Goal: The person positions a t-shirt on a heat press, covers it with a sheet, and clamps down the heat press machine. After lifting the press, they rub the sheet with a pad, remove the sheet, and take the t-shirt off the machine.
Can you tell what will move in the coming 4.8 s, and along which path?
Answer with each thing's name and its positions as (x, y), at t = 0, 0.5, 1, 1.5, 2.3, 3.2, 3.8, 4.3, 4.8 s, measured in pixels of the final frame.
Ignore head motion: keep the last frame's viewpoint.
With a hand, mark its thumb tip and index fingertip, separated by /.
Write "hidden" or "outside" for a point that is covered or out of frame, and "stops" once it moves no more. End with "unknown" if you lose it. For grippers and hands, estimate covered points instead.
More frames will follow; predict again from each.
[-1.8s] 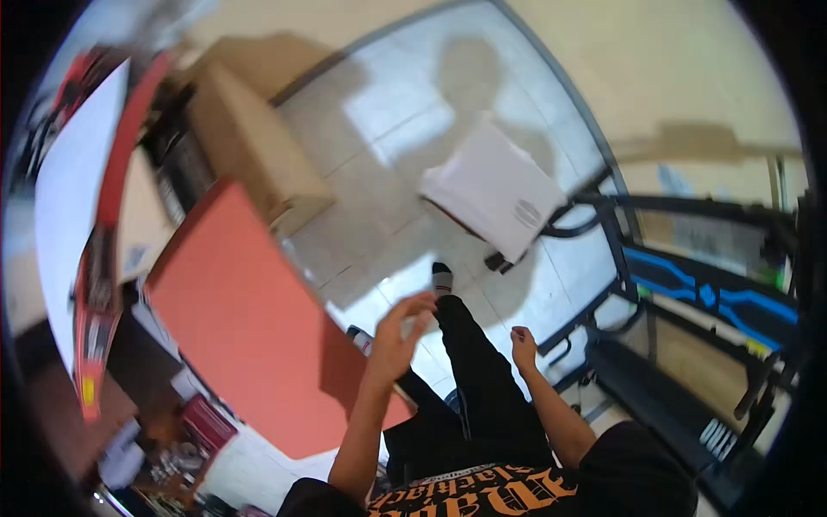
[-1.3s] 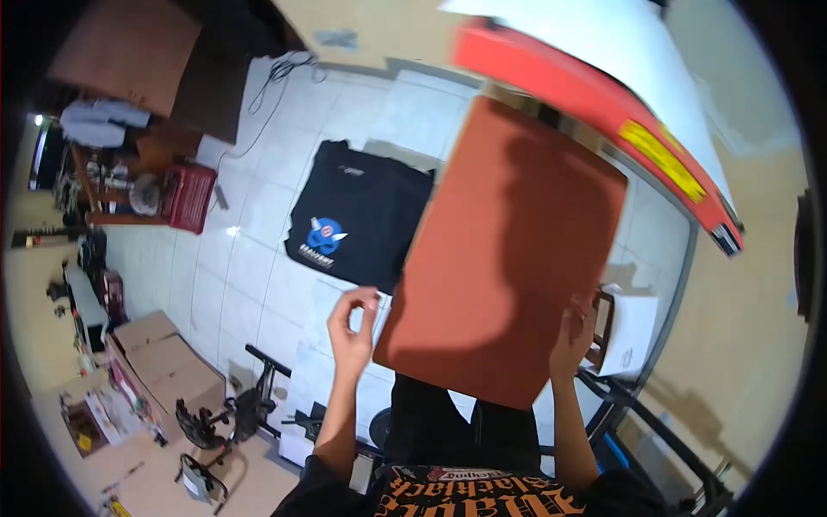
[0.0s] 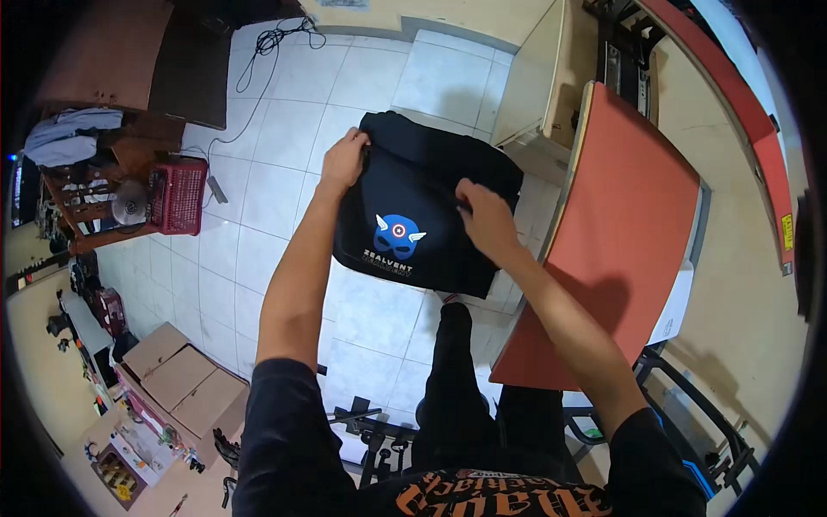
black t-shirt with blue mask print: (424, 213) (401, 272) (428, 468) outside outside outside (652, 441) (627, 282) (605, 276)
left hand: (359, 151)/(366, 143) (293, 352)/(291, 347) (313, 475)/(308, 469) outside unknown
right hand: (460, 207)/(465, 196) (418, 397)/(404, 387) (477, 509)/(472, 507) outside unknown

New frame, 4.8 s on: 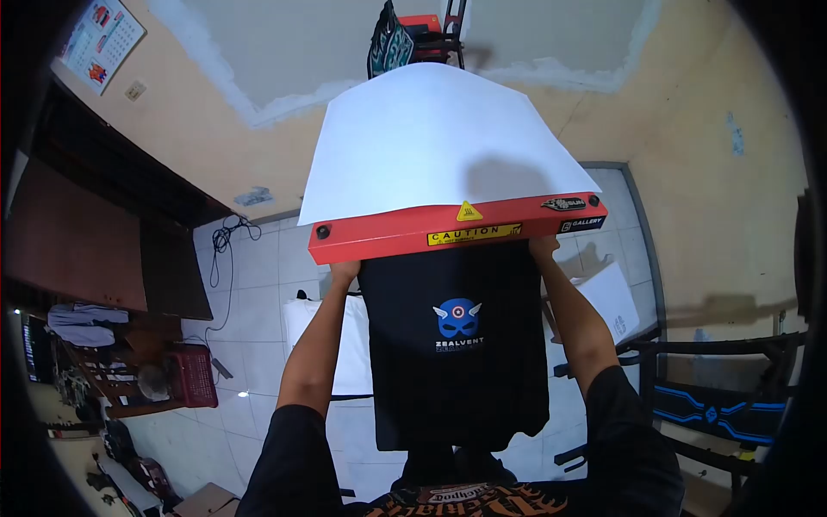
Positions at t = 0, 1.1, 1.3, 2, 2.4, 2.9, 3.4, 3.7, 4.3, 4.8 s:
black t-shirt with blue mask print: (456, 343) (461, 354) (461, 346) (459, 347) (458, 342) (460, 337) (469, 332) (478, 330) (490, 329) (472, 332)
left hand: (360, 242)/(352, 231) (375, 442)/(377, 446) (380, 442)/(381, 444) unknown
right hand: (530, 223)/(535, 219) (552, 409)/(553, 407) (549, 402)/(550, 401) (486, 395)/(503, 370) (479, 286)/(494, 260) (475, 283)/(493, 259) (491, 296)/(510, 272) (523, 235)/(532, 223) (534, 228)/(526, 233) (537, 244)/(541, 236)

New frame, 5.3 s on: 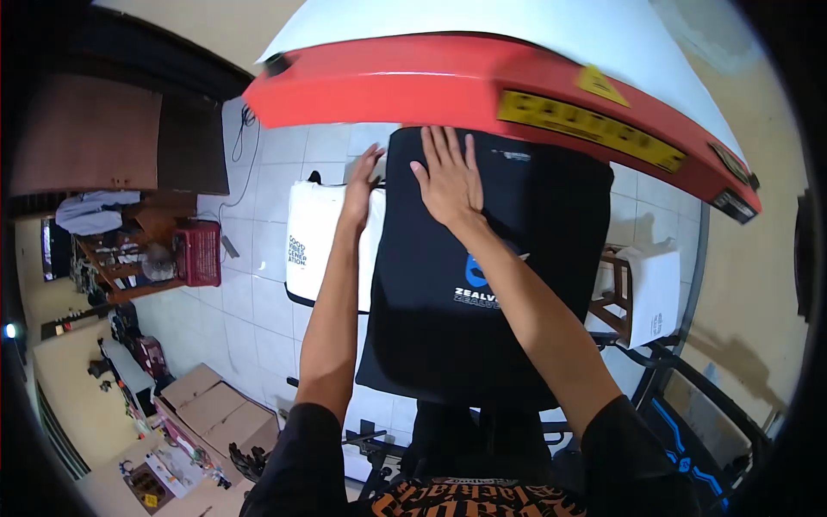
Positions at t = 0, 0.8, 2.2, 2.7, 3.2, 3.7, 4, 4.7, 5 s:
black t-shirt with blue mask print: (472, 278) (466, 280) (490, 281) (502, 276) (513, 280) (516, 278) (498, 280) (485, 285) (476, 301)
left hand: (368, 155)/(376, 144) (391, 145)/(404, 149) (450, 125)/(446, 118) (542, 166)/(542, 136) (590, 192)/(589, 155) (495, 170)/(477, 131) (462, 150)/(446, 116) (364, 340)/(370, 332) (361, 354)/(371, 369)
right hand: (415, 163)/(428, 127) (412, 165)/(427, 137) (568, 146)/(572, 139) (619, 155)/(620, 153) (619, 172)/(605, 179) (576, 194)/(594, 166) (562, 175)/(586, 148) (527, 277)/(549, 241) (499, 333)/(519, 301)

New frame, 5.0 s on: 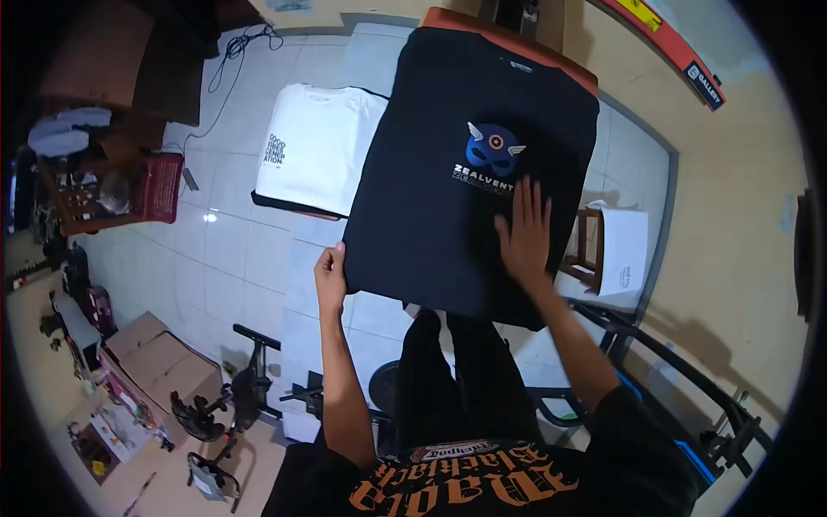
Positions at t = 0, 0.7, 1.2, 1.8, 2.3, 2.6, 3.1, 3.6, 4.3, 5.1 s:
black t-shirt with blue mask print: (476, 181) (454, 190) (438, 195) (426, 209) (427, 215) (431, 214) (432, 202) (443, 191) (433, 198) (470, 190)
left hand: (339, 243)/(347, 264) (338, 242)/(350, 257) (340, 242)/(349, 259) (342, 241)/(353, 258) (344, 240)/(356, 255) (346, 240)/(358, 254) (344, 243)/(358, 253) (344, 244)/(355, 255) (344, 245)/(359, 248) (342, 243)/(360, 243)
right hand: (498, 218)/(520, 183) (418, 253)/(433, 218) (393, 226)/(409, 187) (371, 276)/(368, 235) (363, 279)/(340, 253) (358, 266)/(334, 240) (384, 282)/(362, 247) (393, 102)/(412, 65) (378, 291)/(353, 256) (425, 306)/(398, 289)

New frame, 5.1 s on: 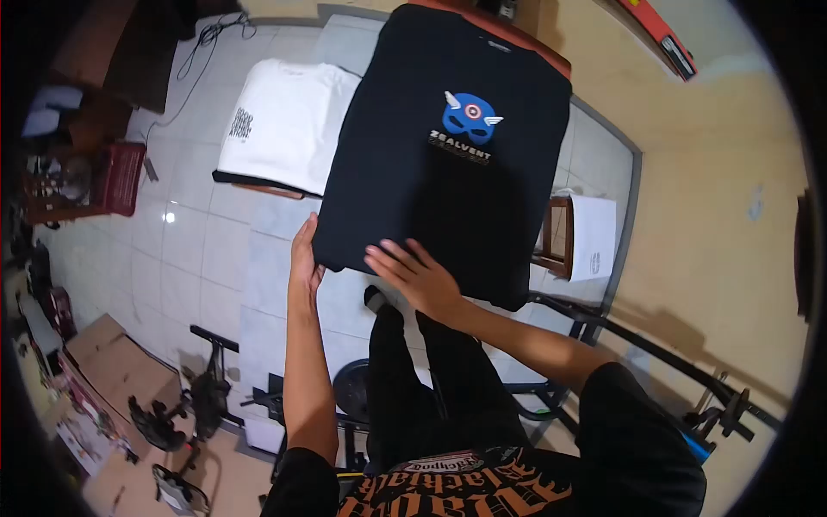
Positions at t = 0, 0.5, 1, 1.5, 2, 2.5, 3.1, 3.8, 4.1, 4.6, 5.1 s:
black t-shirt with blue mask print: (450, 155) (485, 155) (510, 167) (503, 162) (493, 156) (524, 148) (487, 145) (522, 120) (483, 131) (479, 123) (451, 147)
left hand: (311, 212)/(329, 213) (415, 142)/(394, 116) (567, 150)/(572, 114) (521, 316)/(534, 278) (526, 304)/(540, 268) (546, 228)/(556, 198) (560, 88)/(559, 61) (505, 36)/(495, 5) (453, 34)/(448, 8) (398, 46)/(380, 30) (306, 204)/(323, 223)
right hand: (400, 279)/(372, 258) (534, 284)/(541, 267) (534, 257)/(521, 267) (526, 254)/(514, 260) (524, 255)/(515, 257) (567, 210)/(577, 197) (575, 88)/(557, 88) (575, 89)/(583, 80) (533, 73)/(551, 61) (540, 130)/(567, 124) (536, 264)/(513, 262)

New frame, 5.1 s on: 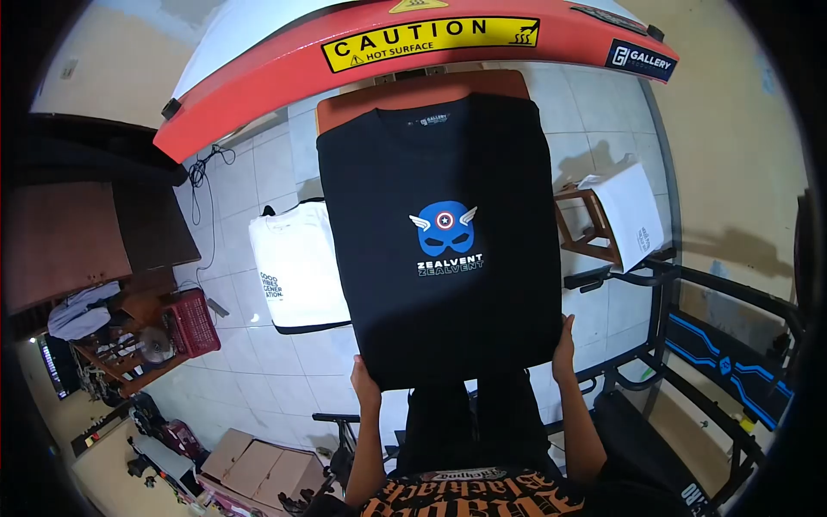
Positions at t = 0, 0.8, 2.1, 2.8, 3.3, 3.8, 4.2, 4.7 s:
black t-shirt with blue mask print: (446, 248) (443, 260) (449, 274) stops
large white paper sheet: (252, 23) (252, 23) (252, 23) outside outside (407, 221) (444, 251) (447, 240)
left hand: (353, 356)/(375, 354) (426, 258)/(403, 223) (367, 373)/(384, 366) (230, 45)/(240, 51) (139, 39)/(143, 48) (206, 357)/(213, 352) (341, 300)/(338, 297) (346, 291)/(344, 287)
right hand: (568, 317)/(550, 312) (453, 227)/(469, 188) (561, 348)/(552, 344) outside outside (680, 295)/(669, 274) (564, 269)/(564, 263) (563, 259)/(566, 251)

